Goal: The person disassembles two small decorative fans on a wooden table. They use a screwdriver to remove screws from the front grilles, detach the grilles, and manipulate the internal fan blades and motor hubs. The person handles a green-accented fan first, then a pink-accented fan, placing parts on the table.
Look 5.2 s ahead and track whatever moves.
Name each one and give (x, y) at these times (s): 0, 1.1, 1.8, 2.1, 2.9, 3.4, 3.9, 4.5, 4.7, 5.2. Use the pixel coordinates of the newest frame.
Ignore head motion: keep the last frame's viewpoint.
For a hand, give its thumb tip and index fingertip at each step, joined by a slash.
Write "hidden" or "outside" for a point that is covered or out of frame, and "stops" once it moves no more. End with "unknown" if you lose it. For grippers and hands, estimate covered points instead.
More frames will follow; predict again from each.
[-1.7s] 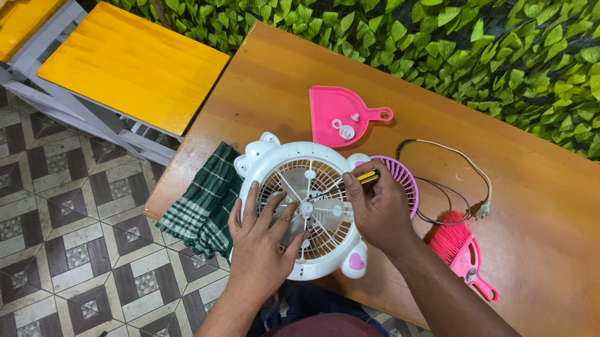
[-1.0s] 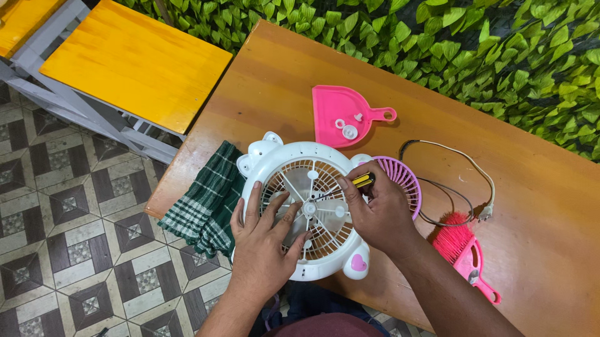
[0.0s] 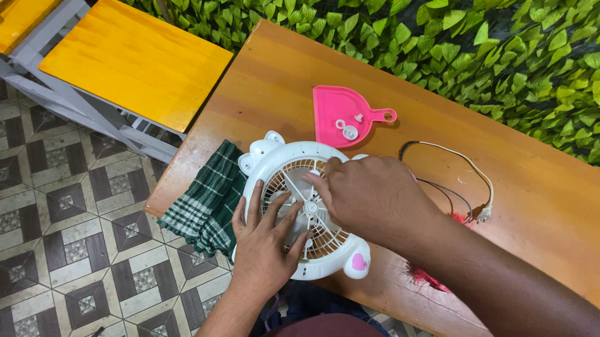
yellow and black screwdriver: hidden hidden hidden hidden (330, 177) (340, 169) (447, 170) (350, 188) (338, 182) (332, 175)
small white plastic hub cap: (310, 208) (310, 208) (310, 208) (310, 208) (310, 208) (329, 199) (334, 201) hidden hidden hidden
left hand: (308, 237)/(300, 204) (307, 238)/(298, 205) (307, 239)/(301, 204) (307, 238)/(302, 204) (317, 216)/(305, 184) (315, 212)/(306, 185) (317, 208)/(315, 196) (322, 204)/(319, 188) (320, 199)/(318, 184) (318, 201)/(317, 178)
right hand: (316, 188)/(344, 181) (310, 209)/(333, 200) (342, 202)/(336, 190) (316, 204)/(333, 193) (329, 189)/(329, 180) (323, 176)/(328, 172) (433, 163)/(419, 180) (333, 201)/(339, 188) (328, 195)/(336, 179) (326, 189)/(336, 178)

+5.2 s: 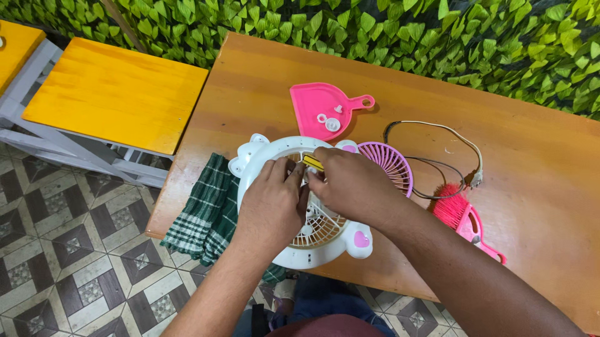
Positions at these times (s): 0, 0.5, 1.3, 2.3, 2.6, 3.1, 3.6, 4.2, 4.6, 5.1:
white bear-shaped fan with pink hearts: (302, 201) (302, 201) (305, 196) (300, 203) (319, 186) (330, 177) (350, 187) (343, 198) stops
yellow and black screwdriver: (313, 163) (339, 96) (332, 87) (380, 180) (403, 172) (413, 166) (438, 177) (442, 170) (433, 172) (439, 170)
small white plastic hub cap: hidden (328, 114) (330, 100) stops
left hand: (304, 190)/(299, 168) (260, 213)/(229, 182) (267, 226)/(234, 195) (270, 225)/(249, 201) (286, 209)/(258, 184) (286, 194)/(268, 176) (274, 185)/(271, 182) (260, 139)/(257, 138) (328, 100)/(322, 98) (332, 88)/(322, 85)
right hand: (309, 177)/(318, 165) (332, 114)/(340, 107) (332, 100)/(340, 94) (356, 195)/(353, 202) (366, 195)/(358, 192) (380, 187)/(372, 183) (404, 198)/(394, 194) (393, 197)/(384, 191) (390, 202)/(384, 200) (392, 199)/(386, 199)

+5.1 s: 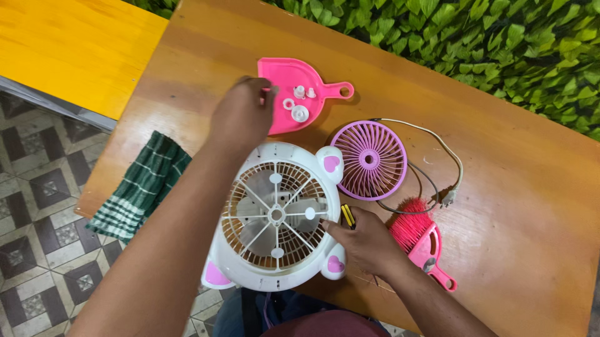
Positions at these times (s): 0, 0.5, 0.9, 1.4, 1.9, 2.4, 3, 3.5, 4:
white bear-shaped fan with pink hearts: (276, 215) (271, 211) (250, 215) (252, 216) (247, 217) (239, 210) (236, 233) (233, 252) (233, 248)
yellow and black screwdriver: (349, 217) (367, 218) (348, 225) (306, 288) stops
left hand: (274, 92)/(267, 86) (214, 242)/(211, 231) (201, 236)/(197, 230) (187, 214)/(183, 207) (187, 219)/(194, 209) (181, 230)/(163, 190) (173, 240)/(173, 201) (150, 234)/(186, 234) (151, 239)/(179, 238)
right hand: (323, 225)/(323, 221) (369, 213)/(368, 220) (353, 209)/(367, 211) (341, 200)/(325, 202) (294, 209)/(293, 200) (296, 239)/(312, 196) (281, 288)/(301, 260) (291, 300)/(300, 280) (380, 185)/(371, 193)

